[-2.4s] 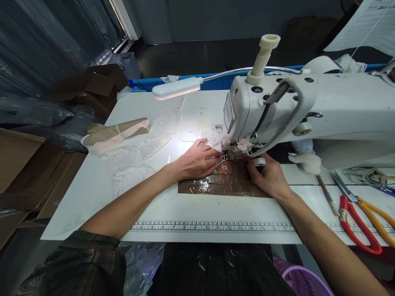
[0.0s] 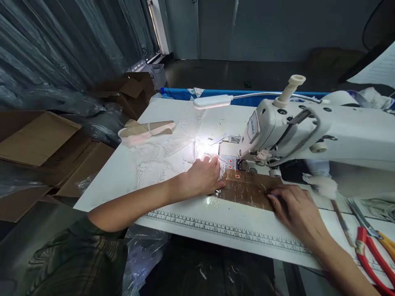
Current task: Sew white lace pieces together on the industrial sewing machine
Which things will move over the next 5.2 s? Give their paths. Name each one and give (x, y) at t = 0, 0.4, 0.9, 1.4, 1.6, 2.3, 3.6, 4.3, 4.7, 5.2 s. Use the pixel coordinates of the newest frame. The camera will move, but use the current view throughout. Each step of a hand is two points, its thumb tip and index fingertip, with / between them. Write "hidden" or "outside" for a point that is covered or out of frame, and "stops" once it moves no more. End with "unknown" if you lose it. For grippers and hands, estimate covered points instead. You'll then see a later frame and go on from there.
white lace piece: (207, 152) (203, 152) (201, 150) (199, 160) (201, 161) (205, 178) (204, 182) (206, 182) (208, 188) (211, 186)
white lace piece: (219, 171) (215, 171) (211, 169) (216, 199) (216, 216) (206, 228) (198, 236) (198, 238) (180, 222) (180, 222)
blue thread snips: hidden (234, 173) (233, 168) (246, 198) (237, 203) (219, 198) (210, 207) (226, 204) (282, 193) (282, 193)
left hand: (227, 185)/(217, 169) (218, 201)/(216, 176) (215, 201)/(214, 177) (219, 241)/(219, 223) (218, 199)/(208, 191) (208, 210)/(205, 195) (205, 214)/(202, 188) (207, 215)/(206, 189) (203, 190)/(209, 185) (217, 190)/(212, 185)
right hand: (269, 200)/(269, 196) (238, 180)/(237, 172) (236, 176)/(234, 168) (238, 197)/(235, 188) (235, 204)/(231, 194) (222, 203)/(221, 213) (213, 209)/(217, 222) (228, 209)/(229, 213) (248, 198)/(244, 191) (237, 192)/(230, 176)

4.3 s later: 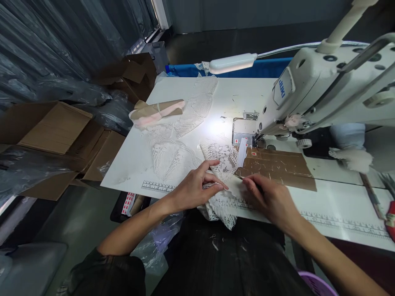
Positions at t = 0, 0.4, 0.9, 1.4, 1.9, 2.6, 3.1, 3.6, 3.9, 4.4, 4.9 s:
white lace piece: (222, 158) (225, 164) (227, 163) (226, 162) (222, 164) (221, 165) (219, 149) (211, 153) (239, 198) (238, 187) (235, 181)
white lace piece: (221, 206) (203, 191) stops
blue thread snips: (243, 179) (307, 167) (307, 167) (286, 170) (241, 163) (231, 159) (283, 157) stops
small white paper strip: (242, 152) (242, 152) (246, 149) (243, 147) (240, 149) (238, 149) (237, 143) stops
left hand: (226, 188)/(222, 165) (220, 165)/(225, 161) (233, 165)/(228, 162) (234, 161)/(235, 140) (231, 160)/(231, 142) (231, 161)/(231, 141) (227, 141)/(224, 124) (218, 136)/(210, 115) (236, 151)/(228, 137) (235, 170)/(246, 164) (242, 175)/(239, 171)
right hand: (246, 183)/(246, 188) (267, 173)/(262, 166) (255, 167)/(247, 152) (287, 174)/(287, 173) (246, 166)/(236, 176) (234, 159)/(236, 174) (251, 168)/(252, 158) (219, 180)/(226, 186) (242, 188)/(236, 179) (243, 171)/(239, 166) (244, 178)/(243, 178)

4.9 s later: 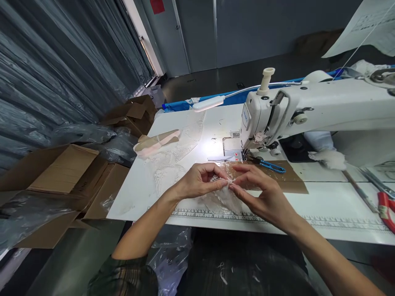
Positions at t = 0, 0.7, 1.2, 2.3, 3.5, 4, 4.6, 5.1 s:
white lace piece: (227, 192) (229, 191) (231, 191) (237, 177) (223, 185) (223, 183) (260, 179) (281, 195)
left hand: (230, 186)/(229, 183) (230, 187)/(228, 168) (227, 181)/(224, 163) (230, 169)/(234, 165) (211, 176)/(212, 171) (207, 186)/(207, 182) (237, 187)/(230, 171) (257, 191)/(249, 176)
right hand: (234, 189)/(235, 189) (233, 185)/(237, 188) (237, 188)/(241, 188) (250, 172)/(245, 164) (228, 184)/(228, 180) (217, 199)/(218, 201) (267, 168)/(260, 161) (296, 178)/(278, 173)

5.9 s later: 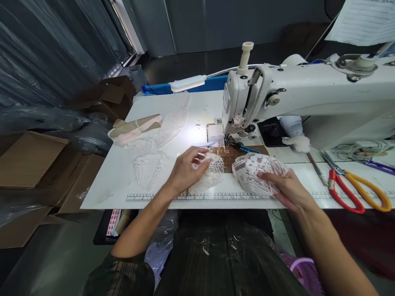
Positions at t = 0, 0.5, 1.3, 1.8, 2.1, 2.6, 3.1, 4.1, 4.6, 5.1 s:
white lace piece: (258, 174) (269, 166) stops
blue thread snips: (248, 150) (248, 150) (248, 150) (248, 150) (248, 150) (248, 150) (248, 150) (246, 146) (257, 146) (241, 165)
left hand: (213, 164)/(211, 155) (206, 157)/(200, 162) (218, 171)/(215, 159) (217, 179)/(218, 162) (217, 174)/(218, 160) (218, 170)/(219, 153) (219, 173)/(225, 155) (216, 163)/(209, 167) stops
right hand: (254, 175)/(258, 168) (254, 166)/(250, 155) (217, 176)/(215, 170) (219, 170)/(216, 170) (219, 171)/(217, 166) (219, 165)/(217, 161) (219, 164)/(215, 155) (243, 151)/(244, 148) (259, 149)/(258, 146) (240, 170)/(238, 166)

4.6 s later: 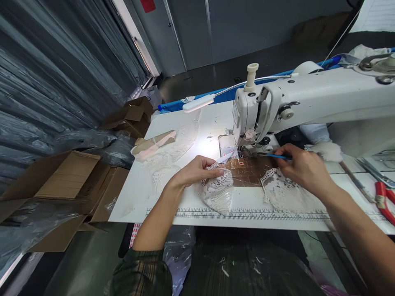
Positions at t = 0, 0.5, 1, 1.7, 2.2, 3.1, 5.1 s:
white lace piece: (285, 192) (285, 192) (285, 192) (285, 192) (285, 192) (285, 192) outside
white lace piece: (218, 190) (219, 189) (218, 191) (219, 191) (219, 192) (218, 191) (255, 174)
blue thread snips: (275, 156) (258, 180) (236, 179) (240, 181) (239, 182) hidden outside
left hand: (227, 175)/(224, 178) (228, 178)/(225, 178) (228, 179)/(225, 179) (230, 182)/(222, 185) (231, 183)/(225, 186) (229, 183)/(230, 169) (261, 168)/(241, 166)
right hand: (278, 159)/(277, 156) (258, 185)/(255, 180) (234, 180)/(231, 185) (232, 180)/(241, 193) (232, 181)/(237, 192) (311, 161)/(305, 170) outside

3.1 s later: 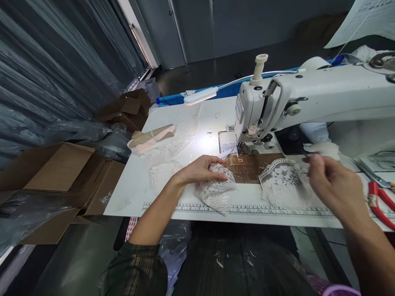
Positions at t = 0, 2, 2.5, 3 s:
white lace piece: (217, 187) (255, 171) hidden hidden
left hand: (228, 179)/(229, 165) (261, 166)/(241, 163) unknown
right hand: (311, 160)/(303, 168) outside unknown

